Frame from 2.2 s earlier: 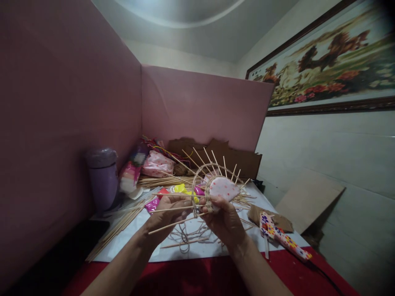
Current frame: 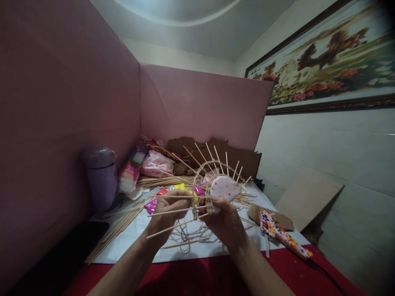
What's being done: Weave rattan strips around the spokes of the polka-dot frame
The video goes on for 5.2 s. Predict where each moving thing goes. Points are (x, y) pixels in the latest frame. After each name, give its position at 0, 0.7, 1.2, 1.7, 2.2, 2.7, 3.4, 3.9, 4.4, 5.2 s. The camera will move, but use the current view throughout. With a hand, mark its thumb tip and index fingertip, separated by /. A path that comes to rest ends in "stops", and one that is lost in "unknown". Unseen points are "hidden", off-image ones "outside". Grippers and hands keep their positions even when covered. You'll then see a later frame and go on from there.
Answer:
polka-dot frame with spokes: (220, 190) (221, 190) (219, 190) (219, 190) (219, 190) (222, 189) (222, 199) (220, 205) (219, 202) (223, 199)
thin tan weaving strand: (183, 234) (183, 234) (183, 233) (183, 233) (182, 234) (183, 231) (183, 230) (180, 231) stops
left hand: (191, 201)/(192, 199) (192, 197)/(192, 199) (193, 197)/(192, 199) (193, 197)/(192, 198) (192, 197)/(192, 199) (189, 198)/(194, 190) (186, 191)/(188, 193) (183, 190)/(182, 195) (184, 191)/(185, 193) (185, 193)/(186, 195)
right hand: (211, 199)/(206, 196) (211, 199)/(206, 195) (211, 198)/(208, 195) (210, 200)/(208, 195) (211, 201)/(208, 194) (210, 193)/(206, 189) (198, 200)/(201, 206) (194, 206)/(194, 212) (198, 201)/(194, 208) (205, 197)/(202, 200)

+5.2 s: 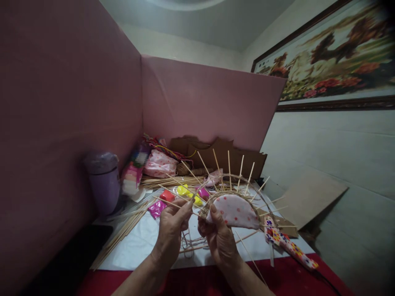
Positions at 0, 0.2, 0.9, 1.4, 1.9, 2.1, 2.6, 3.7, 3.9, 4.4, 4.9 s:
polka-dot frame with spokes: (231, 210) (233, 209) (242, 201) (239, 195) (236, 194) (231, 195) (229, 195) (224, 195) stops
thin tan weaving strand: (187, 241) (187, 241) (200, 243) (205, 236) (200, 234) (193, 232) (190, 227) (188, 198) (189, 197) (191, 196) (188, 191)
left hand: (192, 202)/(192, 204) (192, 202)/(193, 203) (202, 210)/(202, 212) (206, 222)/(207, 209) (200, 212)/(202, 206) (198, 206)/(200, 204) (198, 201)/(198, 200) (182, 179)/(179, 180) (190, 176)/(186, 177) (195, 175)/(192, 176) (188, 170)/(186, 173)
right hand: (212, 207)/(208, 209) (214, 207)/(209, 208) (222, 200)/(214, 189) (222, 201)/(219, 191) (219, 202)/(215, 195) (215, 207)/(210, 200) (212, 210)/(203, 203) (205, 212)/(195, 206) stops

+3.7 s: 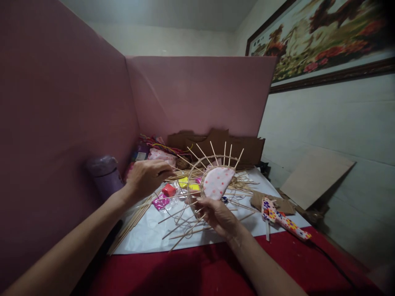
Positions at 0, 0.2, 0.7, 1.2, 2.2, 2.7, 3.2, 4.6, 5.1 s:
polka-dot frame with spokes: (215, 183) (215, 183) (213, 183) (215, 182) (209, 184) (210, 184) (214, 182) (213, 184) (235, 182)
thin tan weaving strand: (181, 189) (183, 188) (186, 187) (183, 183) (177, 188) (180, 190) (179, 198) (186, 212) (188, 211)
left hand: (174, 172)/(173, 173) (181, 169)/(179, 170) (187, 167)/(185, 169) (180, 164)/(180, 167) (177, 172)/(175, 170) (181, 168)/(179, 171) (181, 179)/(179, 183) (187, 201)/(188, 201) (157, 189)/(154, 190)
right hand: (198, 200)/(190, 195) (197, 202)/(189, 197) (198, 202)/(188, 196) (198, 202)/(190, 195) (198, 209)/(189, 197) (199, 208)/(188, 197) (201, 206)/(192, 195) (201, 203)/(192, 191) (209, 189)/(209, 176)

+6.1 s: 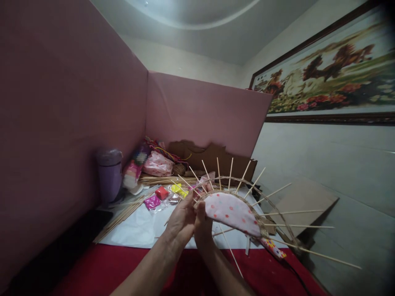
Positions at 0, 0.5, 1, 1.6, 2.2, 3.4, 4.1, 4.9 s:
polka-dot frame with spokes: (232, 210) (184, 217) (170, 230) (170, 239) (170, 238) (172, 237) (169, 233) (169, 235)
thin tan weaving strand: hidden hidden (196, 221) (194, 222) (192, 220) (198, 221) (197, 220) (208, 219)
left hand: (197, 192)/(202, 190) (175, 178)/(177, 179) (176, 184)/(177, 186) (177, 191)/(177, 194) (176, 189)/(174, 198) (172, 201)/(185, 184) (169, 198)/(181, 182) (167, 194)/(181, 181)

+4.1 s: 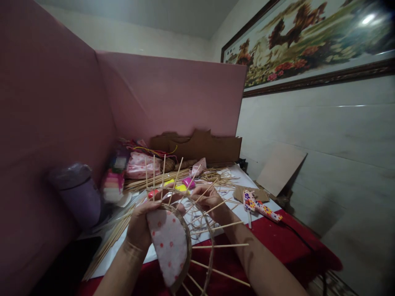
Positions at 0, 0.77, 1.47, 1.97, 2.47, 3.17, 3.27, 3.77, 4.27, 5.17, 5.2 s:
thin tan weaving strand: (199, 219) (210, 213) (220, 209) (221, 216) (218, 220) (219, 217) (220, 217) (222, 214) (216, 221) (211, 216) (211, 216)
left hand: (162, 204)/(172, 182) (159, 201)/(172, 182) (157, 198)/(166, 179) (157, 199)/(167, 178) (155, 201)/(166, 178) (155, 201)/(166, 178) (155, 202)/(167, 179) (154, 201)/(166, 179) (154, 201)/(163, 178) (156, 201)/(167, 179) (156, 201)/(167, 179)

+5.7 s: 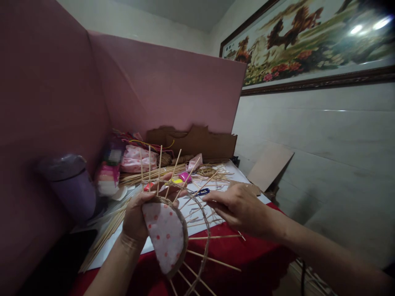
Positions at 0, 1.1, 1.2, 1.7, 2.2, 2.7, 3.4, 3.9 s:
polka-dot frame with spokes: (167, 234) (168, 234) (168, 234) (165, 232) (163, 234) (162, 234) (162, 228) (162, 229)
thin tan weaving strand: (202, 204) (200, 205) (202, 205) (211, 212) (218, 209) (218, 224) (217, 224) (218, 213)
left hand: (156, 194)/(167, 172) (157, 194)/(168, 173) (156, 194)/(167, 173) (153, 191)/(162, 171) (151, 192)/(160, 169) (150, 192)/(159, 169) (149, 189)/(155, 169) (150, 189)/(159, 170)
right hand: (214, 204)/(205, 202) (214, 210)/(203, 209) (214, 210)/(206, 210) (219, 208)/(209, 209) (224, 200)/(213, 200) (213, 219)/(204, 214) (211, 215)/(206, 209) (228, 213)/(219, 212)

